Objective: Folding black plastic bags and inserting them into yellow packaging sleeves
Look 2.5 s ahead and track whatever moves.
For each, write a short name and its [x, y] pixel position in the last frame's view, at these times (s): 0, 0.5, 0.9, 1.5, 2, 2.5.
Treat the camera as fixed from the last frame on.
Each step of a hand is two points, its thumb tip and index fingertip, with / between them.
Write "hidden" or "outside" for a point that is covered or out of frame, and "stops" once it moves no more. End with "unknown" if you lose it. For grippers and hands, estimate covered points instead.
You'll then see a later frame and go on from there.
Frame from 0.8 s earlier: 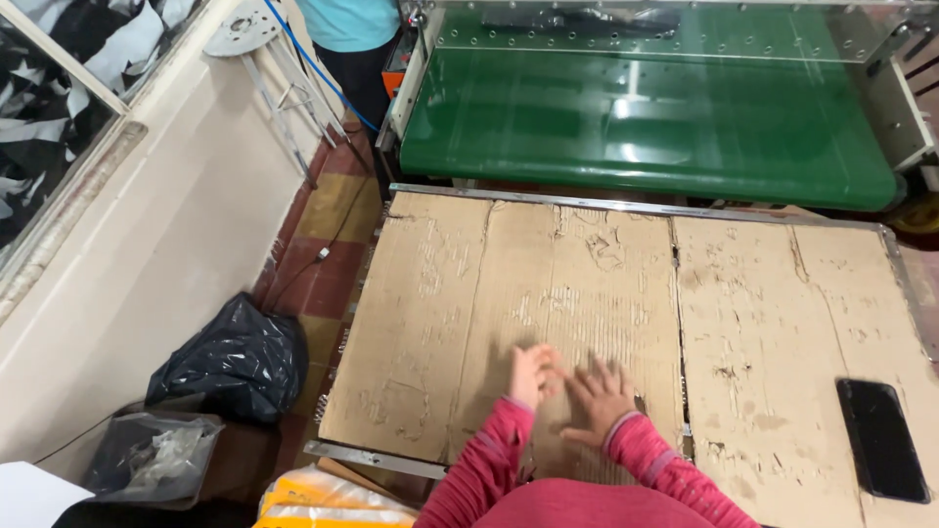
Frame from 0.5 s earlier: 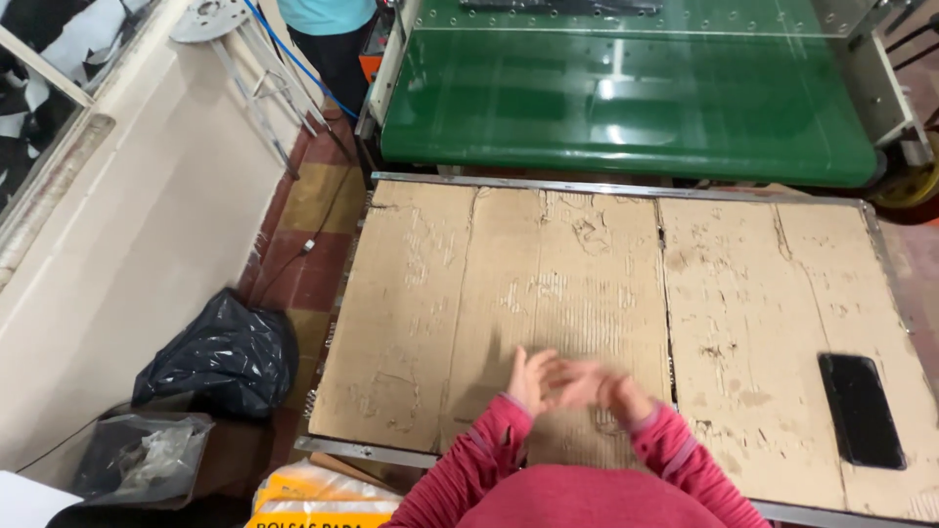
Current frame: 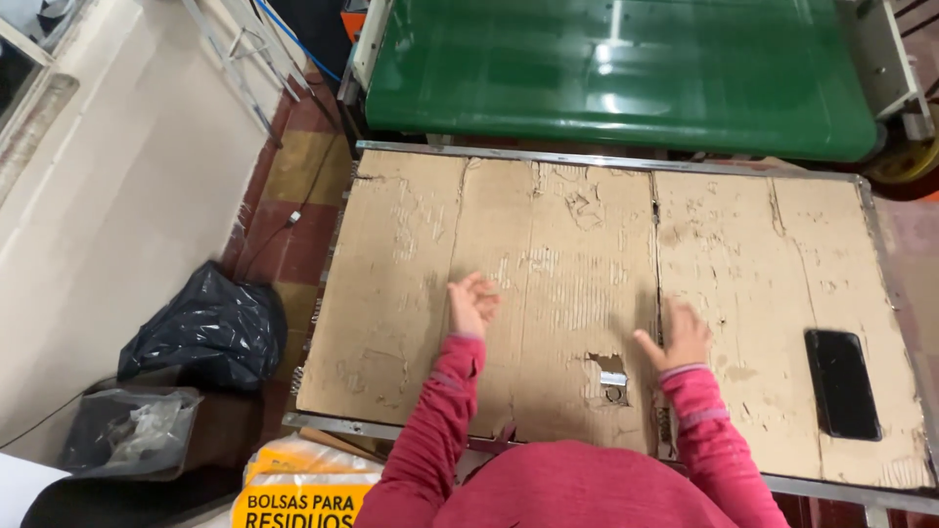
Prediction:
stack of black plastic bags: hidden hidden hidden [570, 74] [555, 255] [543, 352]
left hand: [459, 282]/[483, 276] [541, 252]/[540, 247] [562, 164]/[558, 169] [535, 159]/[528, 176] [523, 353]/[538, 376] [460, 312]/[466, 336]
right hand: [631, 335]/[661, 299] [645, 340]/[679, 309] [648, 342]/[681, 310] [673, 317]/[682, 293] [674, 299]/[667, 287] [706, 336]/[704, 324]

